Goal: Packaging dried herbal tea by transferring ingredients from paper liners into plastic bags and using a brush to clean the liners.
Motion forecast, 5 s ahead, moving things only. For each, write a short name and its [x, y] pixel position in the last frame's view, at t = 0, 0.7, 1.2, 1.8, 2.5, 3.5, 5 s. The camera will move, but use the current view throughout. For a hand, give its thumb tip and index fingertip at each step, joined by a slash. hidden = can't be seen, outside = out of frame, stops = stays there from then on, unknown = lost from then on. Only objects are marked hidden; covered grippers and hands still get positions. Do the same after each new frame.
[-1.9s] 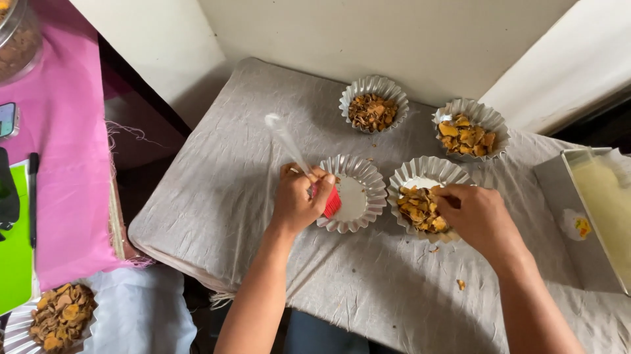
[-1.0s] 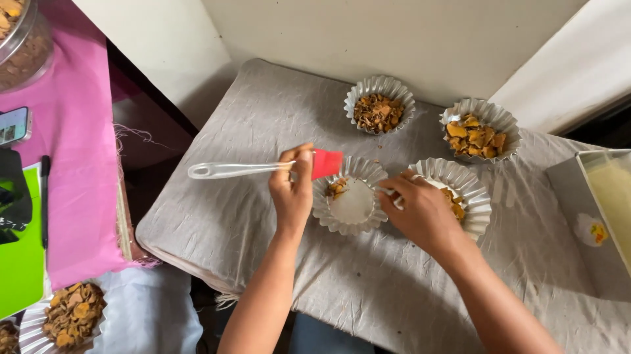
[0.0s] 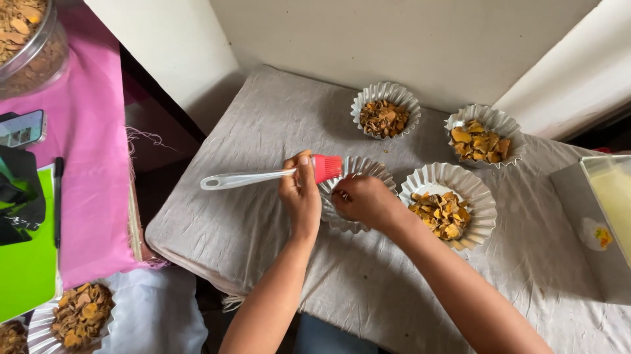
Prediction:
red silicone brush with clear handle: [273, 175] [275, 174] [281, 172] [276, 171] [275, 180] [409, 108] [408, 105]
left hand: [306, 158]/[310, 154] [311, 163]/[318, 161] [315, 163]/[319, 159] [312, 161]/[316, 159] [309, 167]/[318, 162] [389, 111]/[393, 98] unknown
right hand: [335, 197]/[339, 194] [426, 205]/[433, 190] [350, 210]/[356, 199] [339, 204]/[341, 204] [432, 218]/[441, 208] [441, 265]/[440, 256] [447, 264]/[445, 254]

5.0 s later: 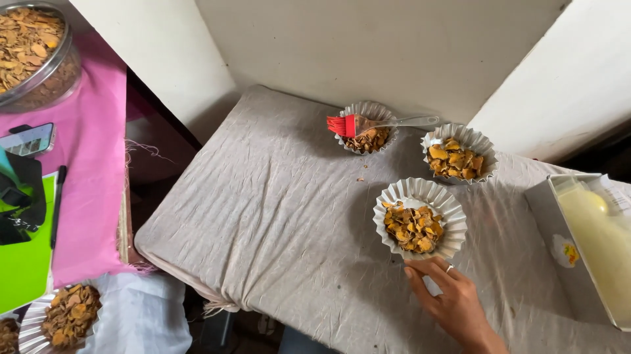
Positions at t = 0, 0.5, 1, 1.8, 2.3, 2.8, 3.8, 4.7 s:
fluted liner with brown herbs: [61, 319] [61, 319] [61, 319] [61, 311] [84, 294] [121, 265] [294, 115] [297, 121]
right hand: [408, 274]/[405, 265] [406, 275]/[403, 265] [407, 274]/[404, 265] [408, 274]/[405, 265] [402, 277]/[399, 268] [403, 276]/[400, 267] [398, 279]/[398, 271] [394, 282]/[394, 273]

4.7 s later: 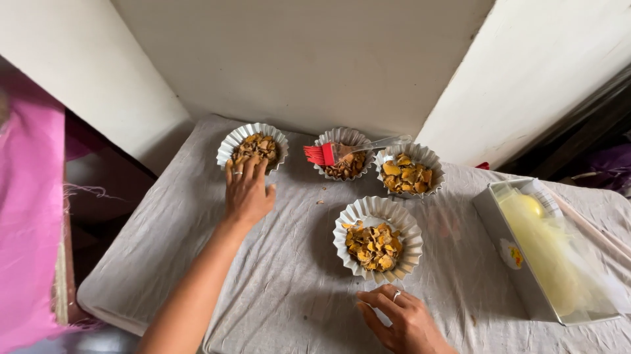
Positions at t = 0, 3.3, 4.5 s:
fluted liner with brown herbs: [252, 149] [278, 145] [278, 145]

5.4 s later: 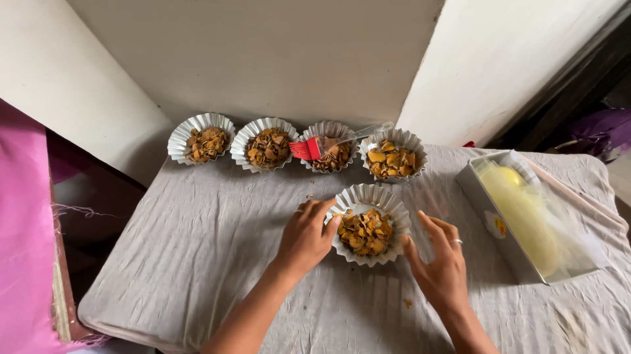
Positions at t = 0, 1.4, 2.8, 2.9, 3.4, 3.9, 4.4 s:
fluted liner with yellow herb slices: [368, 224] [325, 229] stops
small clear plastic bag: hidden [561, 239] [386, 222] [392, 222] [405, 237] [404, 240] [408, 218]
left hand: [334, 219]/[332, 201] [307, 232]/[303, 220] [374, 240]/[366, 205] [373, 238]/[369, 209] [365, 237]/[369, 220] [367, 234]/[364, 226] [363, 258]/[382, 242]
right hand: [403, 242]/[418, 215] [539, 227]/[553, 224] [362, 249]/[393, 192] [362, 246]/[395, 192] [361, 242]/[394, 197] [353, 246]/[382, 204] [374, 247]/[384, 252]

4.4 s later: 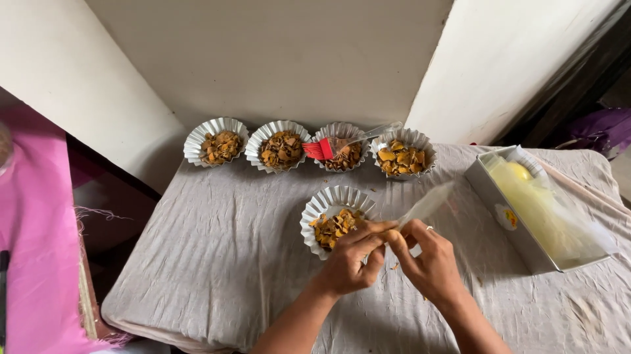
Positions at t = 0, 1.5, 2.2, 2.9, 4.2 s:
fluted liner with yellow herb slices: [340, 222] [340, 222] [340, 222] [340, 222] [354, 241]
small clear plastic bag: [422, 209] [411, 244] [397, 239] [402, 232] [408, 234]
left hand: [380, 249]/[398, 232] [397, 266]/[391, 251] [377, 236]/[383, 221] [351, 247]/[345, 213] [358, 235]/[360, 228]
right hand: [389, 239]/[398, 244] [384, 284]/[377, 215] [372, 263]/[384, 208] [379, 255]/[391, 201] [385, 260]/[392, 204]

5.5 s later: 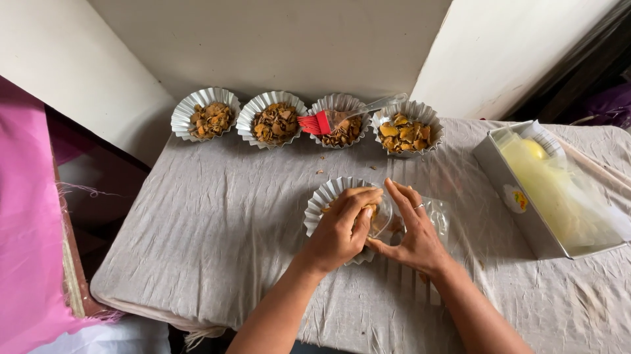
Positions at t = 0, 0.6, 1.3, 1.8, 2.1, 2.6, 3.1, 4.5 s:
small clear plastic bag: [409, 218] [410, 217] [416, 214] [426, 214] [422, 214] [418, 217] stops
handful of dried herb slices: [369, 210] [377, 215] [395, 213] [407, 212] [401, 214] [393, 217] hidden hidden
handful of dried herb slices: hidden hidden hidden hidden hidden [343, 215] [358, 209] [406, 226]
left hand: [372, 210]/[381, 190] [369, 210]/[369, 208] [393, 245]/[389, 220] [365, 240]/[363, 211] [359, 242]/[357, 213] [349, 222]/[354, 210] [374, 220]/[366, 201] [380, 238]/[391, 213]
right hand: [368, 243]/[387, 182] [370, 242]/[394, 180] [378, 240]/[403, 183] [389, 231]/[415, 177] [384, 235]/[405, 179] [381, 242]/[396, 182] [367, 246]/[385, 187] [371, 242]/[409, 182]

